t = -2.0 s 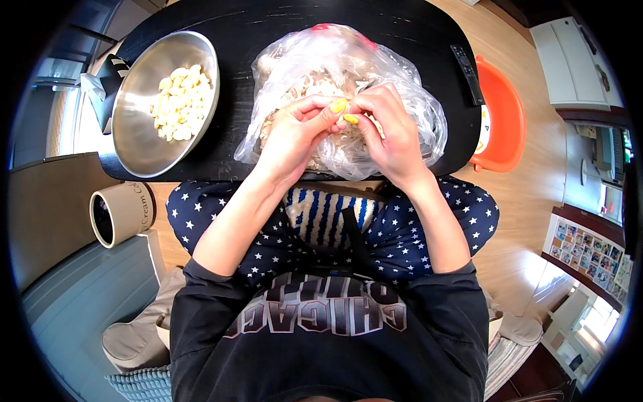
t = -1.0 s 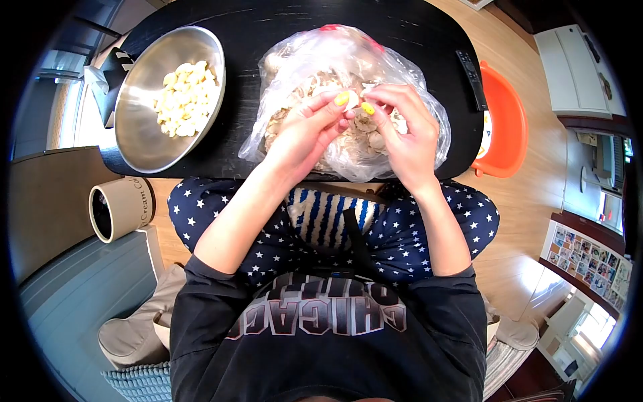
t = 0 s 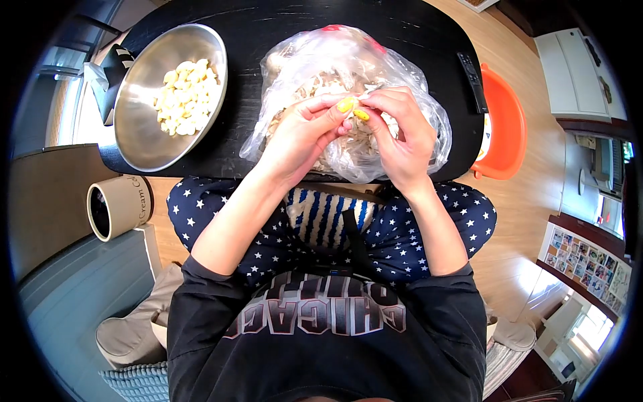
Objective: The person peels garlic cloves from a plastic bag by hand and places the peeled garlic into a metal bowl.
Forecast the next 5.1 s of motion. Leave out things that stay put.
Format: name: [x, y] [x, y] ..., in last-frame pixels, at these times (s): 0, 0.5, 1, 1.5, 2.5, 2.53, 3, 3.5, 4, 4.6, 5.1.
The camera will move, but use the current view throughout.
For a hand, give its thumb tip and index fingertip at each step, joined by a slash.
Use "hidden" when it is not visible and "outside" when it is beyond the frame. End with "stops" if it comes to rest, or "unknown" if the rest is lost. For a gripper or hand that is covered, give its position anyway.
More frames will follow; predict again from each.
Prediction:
garlic clove: [354, 105] [351, 107] [348, 101] [343, 96] [358, 100] [359, 100] [360, 100] [358, 97] [362, 104] [365, 106] [367, 112]
left hand: [342, 108]/[357, 98] [341, 108]/[353, 101] [332, 104]/[344, 94] [330, 96]/[341, 86] [349, 111]/[353, 93] [350, 111]/[353, 93] [347, 107]/[351, 90] [346, 105]/[348, 88] [356, 113]/[358, 97] [355, 111]/[361, 96] [356, 114]/[364, 101]
right hand: [362, 112]/[366, 101] [358, 114]/[357, 103] [358, 114]/[361, 103] [358, 123]/[363, 114] [369, 110]/[371, 100] [370, 110]/[372, 101] [368, 115]/[372, 104] [369, 110]/[373, 98] [375, 108]/[374, 101] [376, 104]/[381, 102] [384, 104]/[383, 97]

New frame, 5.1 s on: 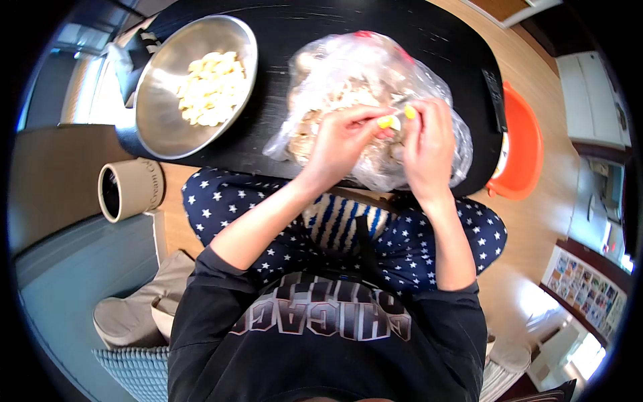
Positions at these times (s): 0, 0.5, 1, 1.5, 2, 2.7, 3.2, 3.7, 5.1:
garlic clove: [395, 123] [388, 112] [385, 110] [387, 113] [385, 109] [391, 108] [390, 107] [390, 108] [400, 100]
left hand: [383, 123]/[392, 111] [380, 116]/[388, 101] [379, 116]/[381, 102] [379, 116]/[383, 103] [376, 113]/[380, 98] [380, 117]/[383, 104] [378, 116]/[381, 102] [378, 118]/[384, 102] [369, 114]/[372, 107]
right hand: [412, 116]/[412, 110] [412, 114]/[413, 112] [393, 125]/[397, 115] [394, 124]/[400, 119] [400, 119]/[401, 112] [395, 119]/[397, 103] [396, 119]/[392, 100] [396, 119]/[393, 99] [405, 106]/[400, 93]

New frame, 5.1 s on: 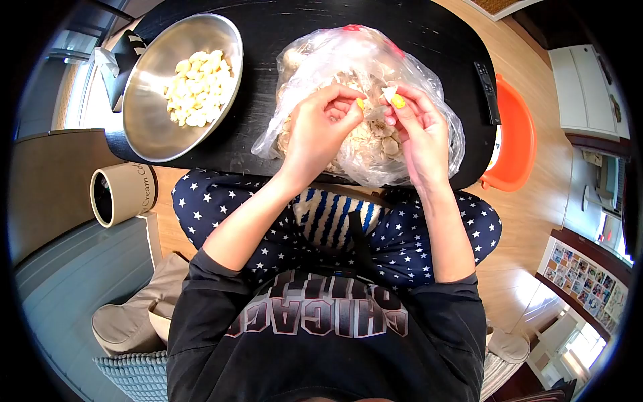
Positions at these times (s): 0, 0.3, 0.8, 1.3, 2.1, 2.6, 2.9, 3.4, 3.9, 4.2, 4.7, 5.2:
garlic clove: [390, 94] [381, 99] [376, 103] [369, 105] [370, 102] [372, 99] [372, 100] [386, 97] [376, 97] [376, 98] [373, 103] [379, 98]
right hand: [395, 100]/[390, 87] [387, 104]/[376, 90] [389, 114]/[378, 95] [381, 119]/[373, 98] [373, 114]/[374, 97] [376, 112]/[378, 95] [376, 113]/[378, 97] [384, 109]/[387, 92] [381, 108]/[379, 89] [386, 110]/[380, 92] [385, 116]/[375, 97] [384, 105]/[376, 90]

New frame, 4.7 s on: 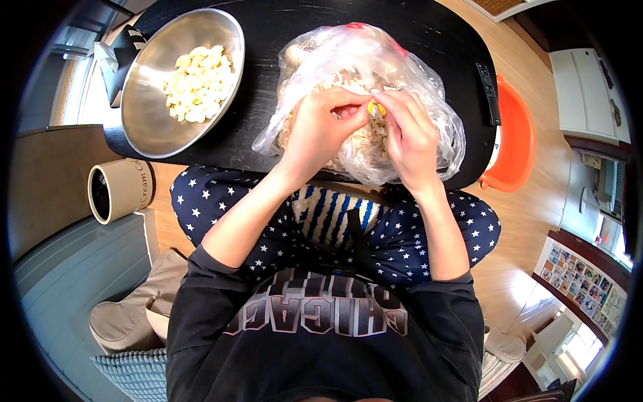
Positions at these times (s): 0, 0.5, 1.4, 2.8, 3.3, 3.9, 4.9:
garlic clove: [376, 102] [382, 96] [394, 92] [382, 99] [384, 103] [382, 104] [383, 113]
left hand: [364, 112]/[369, 100] [369, 106]/[371, 94] [374, 116]/[374, 108] [365, 106]/[368, 92] [372, 111]/[381, 95] [368, 109]/[373, 96] [362, 100]/[364, 90]
right hand: [387, 114]/[378, 96] [387, 104]/[379, 88] [404, 98]/[392, 83] [377, 111]/[380, 90] [382, 116]/[390, 90] [382, 111]/[380, 92] [387, 115]/[381, 78]

